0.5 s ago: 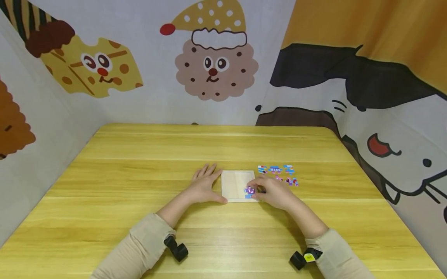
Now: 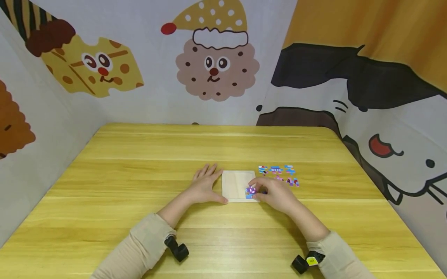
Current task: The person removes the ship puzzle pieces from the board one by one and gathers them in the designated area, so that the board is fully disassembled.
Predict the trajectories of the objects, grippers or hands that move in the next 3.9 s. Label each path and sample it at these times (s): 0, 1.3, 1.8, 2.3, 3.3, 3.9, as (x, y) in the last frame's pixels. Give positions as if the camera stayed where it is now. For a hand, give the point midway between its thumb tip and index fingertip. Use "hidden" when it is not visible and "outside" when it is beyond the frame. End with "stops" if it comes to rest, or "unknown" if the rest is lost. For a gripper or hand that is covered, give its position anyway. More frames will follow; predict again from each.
purple and blue puzzle piece: (251, 191) (269, 191) (286, 191) (297, 191) (298, 195) (299, 195)
right hand: (252, 192) (272, 190) (288, 190) (299, 190) stops

